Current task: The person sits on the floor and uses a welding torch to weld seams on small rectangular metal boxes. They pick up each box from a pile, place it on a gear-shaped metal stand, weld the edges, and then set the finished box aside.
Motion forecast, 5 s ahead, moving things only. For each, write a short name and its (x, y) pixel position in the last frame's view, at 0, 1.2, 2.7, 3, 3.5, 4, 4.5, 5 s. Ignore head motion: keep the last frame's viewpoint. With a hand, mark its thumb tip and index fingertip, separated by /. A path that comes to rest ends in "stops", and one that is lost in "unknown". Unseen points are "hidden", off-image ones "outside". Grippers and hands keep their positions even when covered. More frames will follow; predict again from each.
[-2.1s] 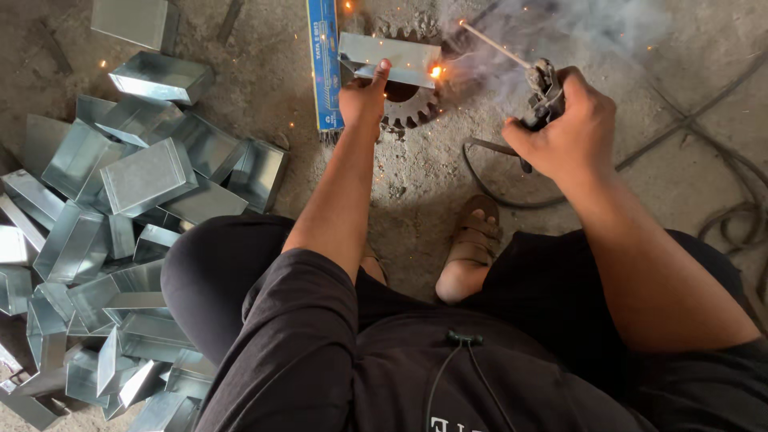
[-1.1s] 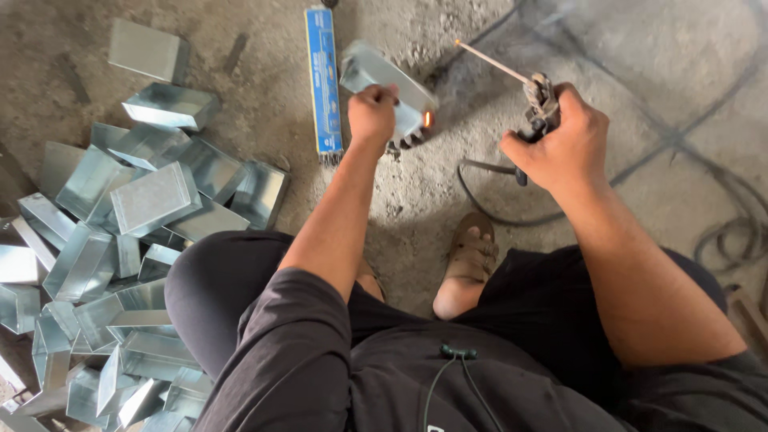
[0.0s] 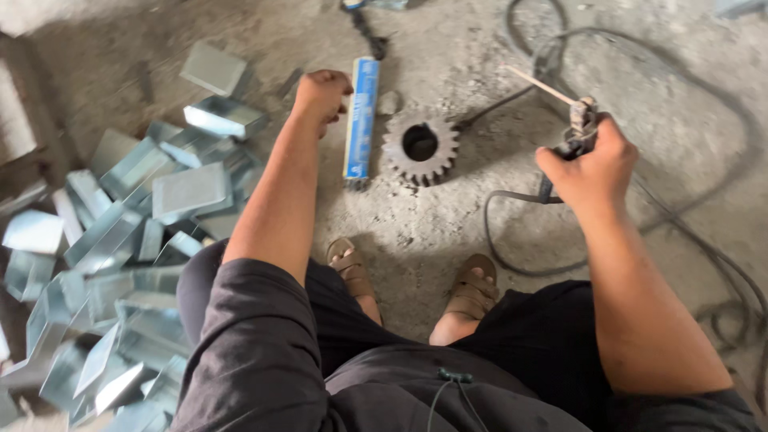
welding electrode holder with rod: (575, 138) (511, 168) (558, 162) (548, 148) (533, 153) (530, 155) (532, 156) (551, 145)
rectangular sheet metal box: (179, 251) (195, 284) (438, 135) (440, 128) stops
left hand: (347, 78)/(349, 82) (218, 259)/(232, 271) (407, 145)/(412, 117) (422, 139)/(429, 110) (422, 133)/(427, 108) (426, 130)/(427, 105) (420, 126)/(418, 117) (430, 138)/(439, 72)
right hand: (549, 147)/(577, 143) (487, 183)/(509, 171) (533, 167)/(561, 158) (525, 160)/(552, 149) (510, 166)/(536, 148) (510, 168)/(534, 145) (513, 173)/(538, 154) (525, 155)/(554, 142)

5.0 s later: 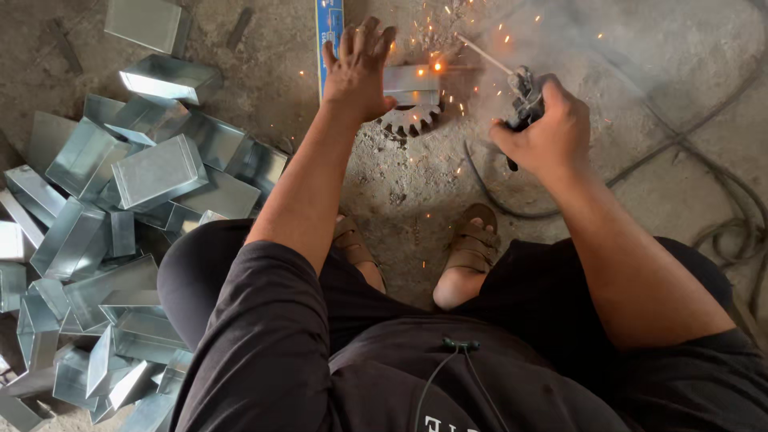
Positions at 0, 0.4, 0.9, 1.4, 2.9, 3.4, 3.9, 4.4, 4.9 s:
welding electrode holder with rod: (526, 104) (526, 109) (531, 105) (530, 114) (515, 117) (518, 116) (525, 108) (517, 114) (533, 104)
rectangular sheet metal box: (400, 86) (403, 89) (387, 97) (393, 106) (396, 72) stops
left hand: (392, 106)/(391, 25) (377, 92)/(391, 74) (390, 118)/(394, 104) (380, 82)/(387, 72) (384, 90)/(381, 57) (376, 72)/(375, 53) (386, 86)/(378, 41) (380, 74)/(384, 31) (385, 87)/(384, 33)
right hand: (498, 118)/(528, 101) (501, 122)/(531, 104) (506, 120)/(538, 105) (501, 129)/(534, 115) (495, 137)/(520, 117) (494, 139)/(522, 122) (499, 125)/(527, 105) (501, 134)/(520, 108) (506, 120)/(536, 104)

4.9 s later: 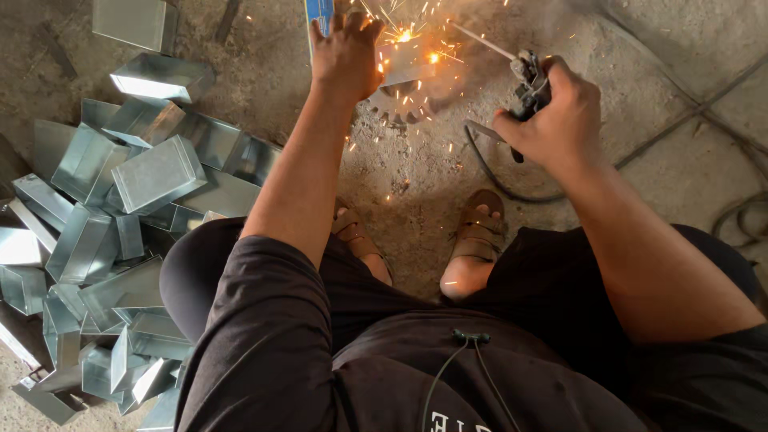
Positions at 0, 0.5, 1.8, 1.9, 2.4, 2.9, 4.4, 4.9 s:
welding electrode holder with rod: (530, 90) (528, 91) (527, 96) (526, 94) (510, 102) (504, 109) (514, 100) (512, 96)
rectangular sheet metal box: (389, 62) (386, 64) (390, 83) (389, 82) (383, 61) (387, 61) (385, 103) (381, 92)
left hand: (379, 81)/(374, 25) (367, 68)/(379, 44) (376, 94)/(375, 64) (374, 97)/(374, 62) (369, 75)/(369, 52) (374, 76)/(371, 47) (359, 76)/(365, 82) (373, 120)/(379, 115)
right hand: (502, 109)/(533, 89) (500, 110)/(532, 93) (501, 114)/(532, 95) (500, 114)/(530, 96) (488, 121)/(513, 100) (482, 128)/(505, 101) (490, 116)/(516, 93) (489, 115)/(517, 94)

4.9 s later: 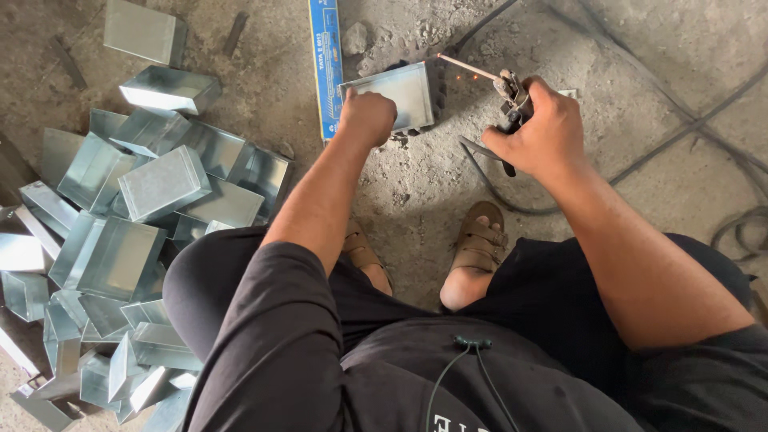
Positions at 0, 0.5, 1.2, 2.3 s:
welding electrode holder with rod: (514, 106) (514, 107) (499, 114) (503, 108)
left hand: (378, 127)/(384, 123) (370, 91)/(382, 91) (372, 80)/(375, 77) (370, 78)/(376, 74)
right hand: (491, 124)/(518, 104) (492, 126)/(520, 107) (477, 131)/(500, 102) (480, 127)/(506, 101)

